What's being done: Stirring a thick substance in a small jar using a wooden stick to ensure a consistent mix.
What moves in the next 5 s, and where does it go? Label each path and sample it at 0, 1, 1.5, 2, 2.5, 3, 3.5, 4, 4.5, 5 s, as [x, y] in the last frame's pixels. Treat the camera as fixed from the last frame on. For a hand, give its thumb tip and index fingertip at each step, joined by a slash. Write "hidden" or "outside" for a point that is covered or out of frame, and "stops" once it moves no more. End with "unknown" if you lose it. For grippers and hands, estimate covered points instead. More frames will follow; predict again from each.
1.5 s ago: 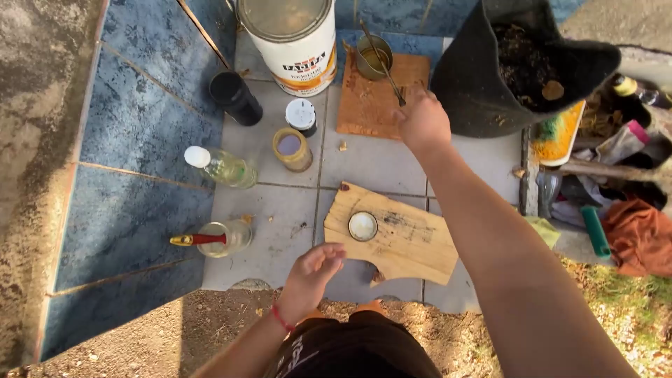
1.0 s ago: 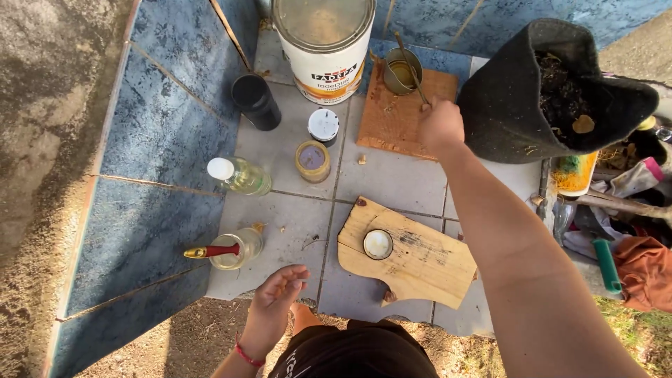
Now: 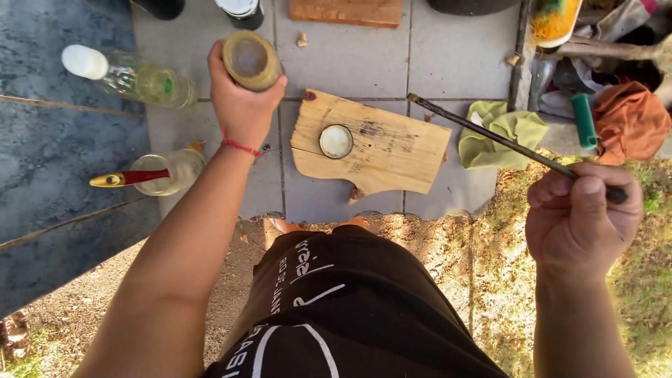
small glass jar of amber paste: [250, 61] [403, 164] [402, 164] [399, 161] stops
long dark wooden stirring stick: [517, 147] [553, 231] [518, 217] [467, 194] [397, 174] [400, 158] [392, 156] stops
left hand: [284, 77]/[227, 42] [407, 184]/[398, 140] [403, 187]/[399, 143] [400, 182]/[396, 140] [394, 182]/[400, 146] [390, 182]/[398, 142] [390, 183]/[397, 142] [392, 182]/[400, 143] [393, 182]/[401, 142] [398, 183]/[399, 142]
right hand: [589, 180]/[581, 175] [619, 279]/[618, 260] [583, 246]/[594, 241] [504, 211]/[509, 210] [416, 176]/[427, 184] [447, 158]/[448, 172] [433, 150]/[435, 165] [425, 149]/[432, 165] [428, 148]/[441, 166] [414, 145]/[425, 161]

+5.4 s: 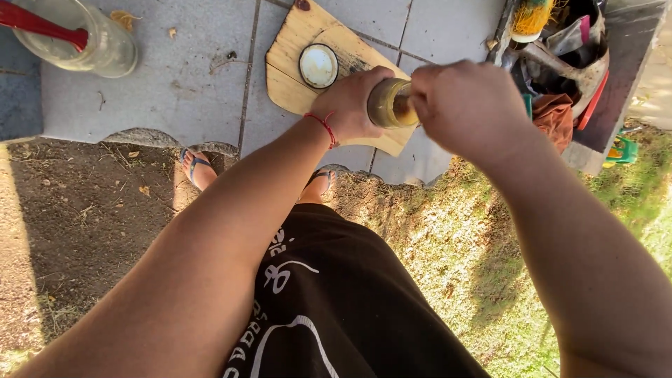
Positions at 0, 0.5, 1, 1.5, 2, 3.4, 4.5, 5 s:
long dark wooden stirring stick: [406, 97] [414, 93] [412, 89] [417, 91] [463, 118] [421, 98] [416, 91] [419, 90]
right hand: [423, 92]/[427, 116] [425, 88]/[428, 109] [423, 85]/[431, 104] [431, 90]/[433, 104] [496, 117]/[497, 140] [442, 91]/[443, 115] [425, 91]/[429, 101] [430, 93]/[436, 98]

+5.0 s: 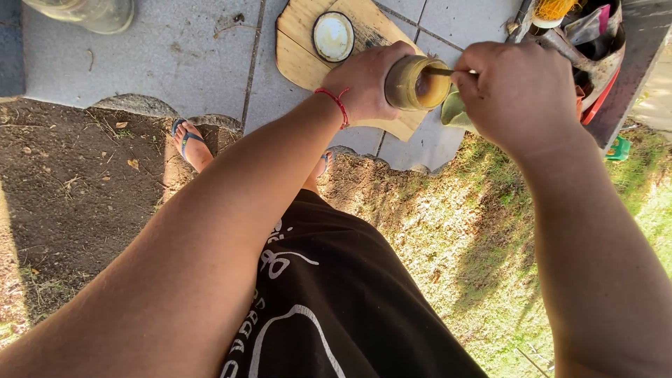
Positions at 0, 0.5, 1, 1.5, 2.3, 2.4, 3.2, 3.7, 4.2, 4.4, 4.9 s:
long dark wooden stirring stick: [445, 71] [446, 80] [437, 100] [434, 81] [439, 69] [447, 79] [445, 84] [469, 88] [526, 113] [522, 111] [432, 82]
right hand: [457, 75]/[462, 81] [464, 74]/[460, 91] [447, 101]/[450, 107] [441, 77]/[438, 94] [451, 65]/[451, 85] [467, 73]/[459, 94] [463, 76]/[456, 99] [483, 83]/[485, 97] [558, 122]/[557, 128] [551, 119]/[551, 132] [446, 81]/[444, 89]

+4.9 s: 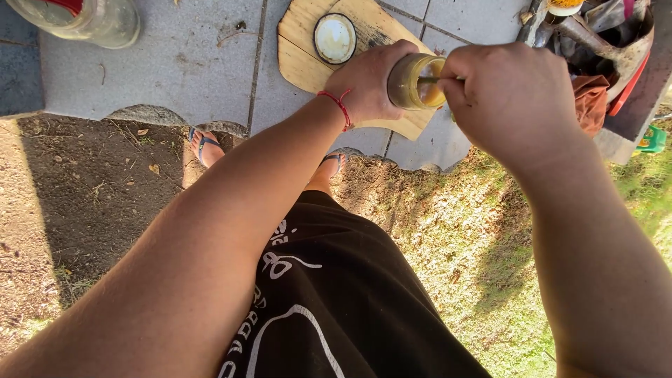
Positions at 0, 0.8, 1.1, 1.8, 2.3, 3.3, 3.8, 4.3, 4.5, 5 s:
long dark wooden stirring stick: [434, 80] [433, 86] [431, 98] [442, 98] [429, 101] [433, 75] [467, 63] [463, 75] [461, 93] [463, 78]
right hand: [448, 79]/[447, 86] [445, 75]/[439, 95] [445, 93]/[446, 102] [452, 97]/[459, 108] [444, 96]/[446, 114] [442, 71]/[440, 90] [450, 65]/[447, 68] [462, 66]/[457, 78] [444, 87]/[444, 107] [446, 65]/[444, 83]

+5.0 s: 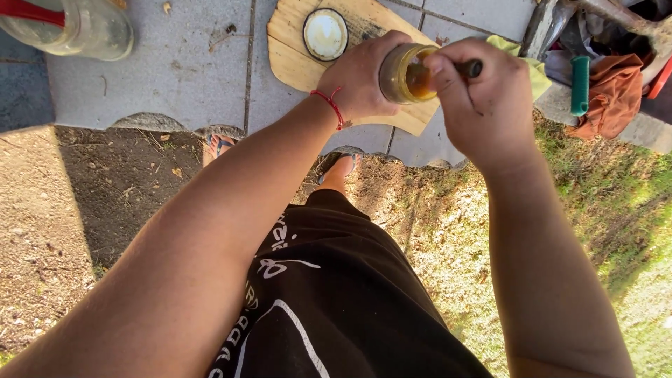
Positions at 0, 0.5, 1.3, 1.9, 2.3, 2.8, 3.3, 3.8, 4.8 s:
long dark wooden stirring stick: [454, 69] [448, 62] [450, 62] [448, 78] [448, 70] [447, 62] [445, 85] [508, 82] [450, 78]
right hand: [434, 57]/[434, 75] [454, 50]/[453, 70] [457, 50]/[448, 69] [433, 71]/[425, 85] [430, 63]/[427, 85] [449, 50]/[442, 72] [454, 74]/[445, 89] [542, 72]/[528, 85] [434, 75]/[431, 101]

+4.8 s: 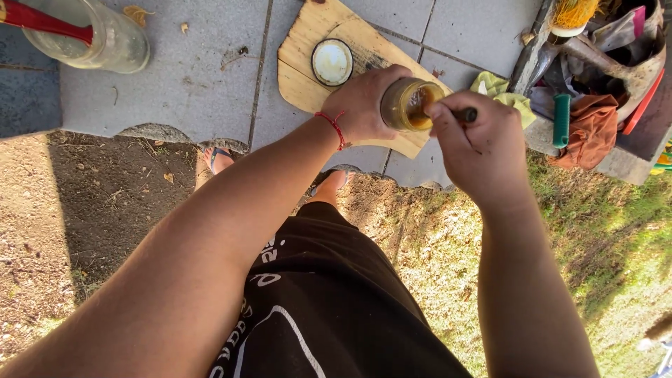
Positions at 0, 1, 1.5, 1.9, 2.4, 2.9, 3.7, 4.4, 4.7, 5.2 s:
long dark wooden stirring stick: [449, 112] [450, 113] [450, 115] [447, 109] [450, 98] [452, 109] [444, 121] [453, 121] [449, 114] [456, 111]
right hand: [435, 108]/[432, 131] [461, 104]/[451, 123] [438, 109]/[428, 129] [436, 98]/[424, 114] [461, 87]/[451, 111] [466, 98]/[461, 130] [449, 112]/[443, 134] [442, 114]/[439, 139] [460, 104]/[452, 129] [438, 99]/[428, 118]

